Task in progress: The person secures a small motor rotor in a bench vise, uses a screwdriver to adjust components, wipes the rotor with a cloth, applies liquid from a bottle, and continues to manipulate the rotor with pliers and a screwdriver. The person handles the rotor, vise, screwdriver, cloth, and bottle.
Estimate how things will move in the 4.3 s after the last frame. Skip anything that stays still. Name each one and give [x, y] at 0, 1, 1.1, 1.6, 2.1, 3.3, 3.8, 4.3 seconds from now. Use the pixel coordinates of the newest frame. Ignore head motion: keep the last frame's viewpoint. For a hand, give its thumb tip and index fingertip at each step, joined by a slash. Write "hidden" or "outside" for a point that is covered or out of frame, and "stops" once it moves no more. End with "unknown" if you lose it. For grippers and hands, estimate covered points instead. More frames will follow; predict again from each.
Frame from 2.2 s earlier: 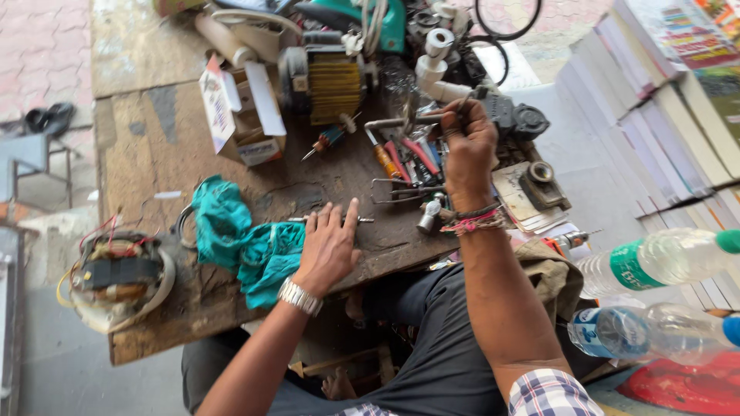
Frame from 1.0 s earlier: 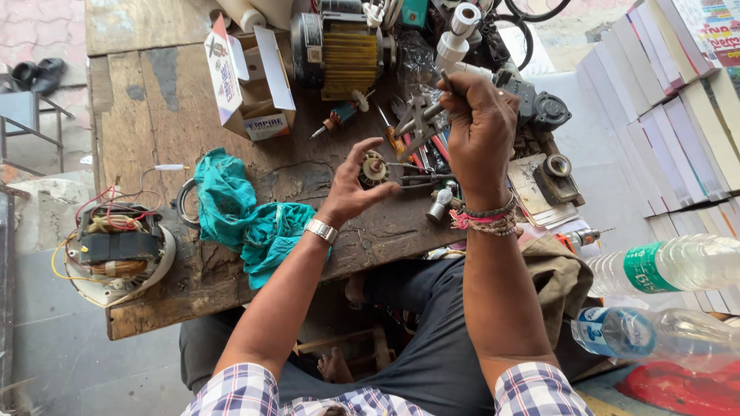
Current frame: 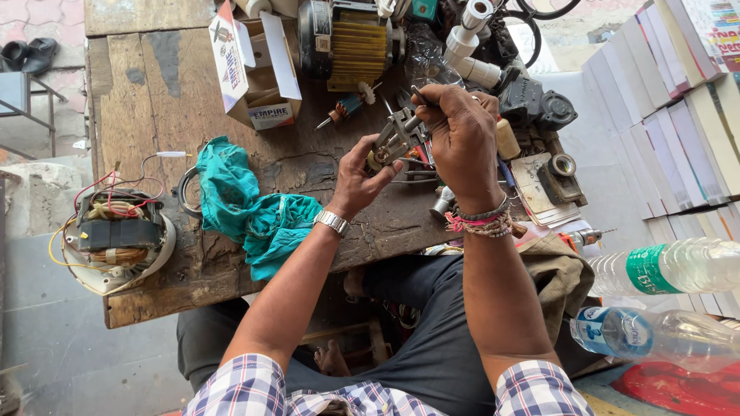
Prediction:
right hand: [416, 107]/[419, 99] [417, 109]/[415, 98] [416, 108]/[414, 99] [418, 99]/[415, 89] [426, 117]/[416, 104] [411, 111]/[413, 86] [410, 110]/[412, 85] [406, 107]/[421, 85]

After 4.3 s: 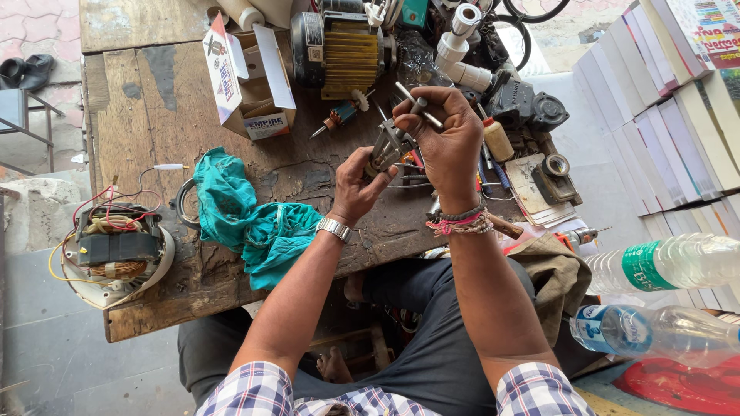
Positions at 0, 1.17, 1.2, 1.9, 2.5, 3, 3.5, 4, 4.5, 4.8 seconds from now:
metal bearing puller with T-handle: [394, 138] [393, 139] [393, 139] [394, 137] [391, 140] [387, 138] [384, 137] [384, 140] [386, 142] [381, 146]
left hand: [396, 170]/[385, 156] [396, 170]/[386, 156] [396, 170]/[386, 156] [393, 170]/[382, 155] [395, 169]/[385, 154] [394, 169]/[384, 155] [393, 167]/[383, 155] [392, 170]/[382, 157] [394, 169]/[382, 156] [387, 177]/[372, 149]
right hand: [399, 116]/[412, 93] [399, 118]/[410, 97] [399, 118]/[410, 97] [403, 131]/[414, 85] [396, 126]/[395, 113] [398, 125]/[389, 105] [390, 123]/[391, 109] [393, 126]/[387, 105] [390, 126]/[386, 119] [387, 128]/[377, 120]

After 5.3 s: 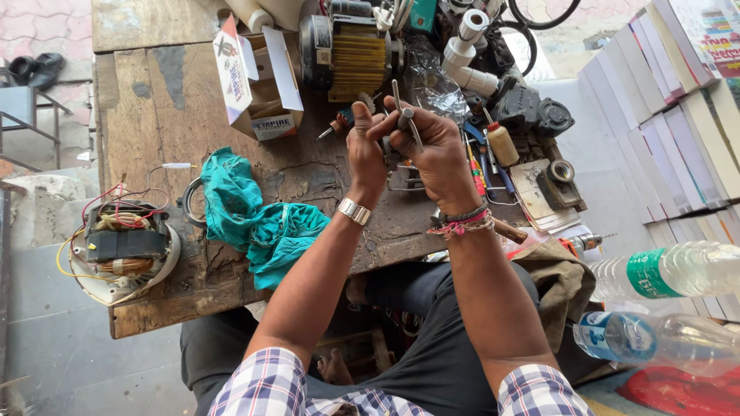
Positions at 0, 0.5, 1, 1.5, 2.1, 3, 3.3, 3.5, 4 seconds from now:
small motor rotor: [374, 180] [376, 179] [362, 166] [365, 171] [367, 177] [362, 181] [365, 178] [371, 178] hidden
metal bearing puller with T-handle: [397, 133] [390, 127] [359, 111] [370, 118] [379, 150] [372, 127] [381, 120] [378, 143] [377, 148]
teal cloth: [256, 218] [256, 218] [236, 199] [328, 220] [369, 126] [425, 118] [388, 104] [365, 95] [353, 91]
left hand: [357, 108]/[398, 125] [376, 98]/[398, 113] [377, 81]/[374, 120] [389, 85]/[381, 124] [389, 109]/[399, 122] [372, 92]/[387, 112] [383, 88]/[395, 107] [380, 96]/[393, 102] [360, 97]/[369, 106]
right hand: [390, 135]/[386, 118] [401, 134]/[396, 119] [282, 270]/[271, 242] [382, 236]/[365, 226] [371, 123]/[379, 94] [434, 91]/[422, 53] unknown

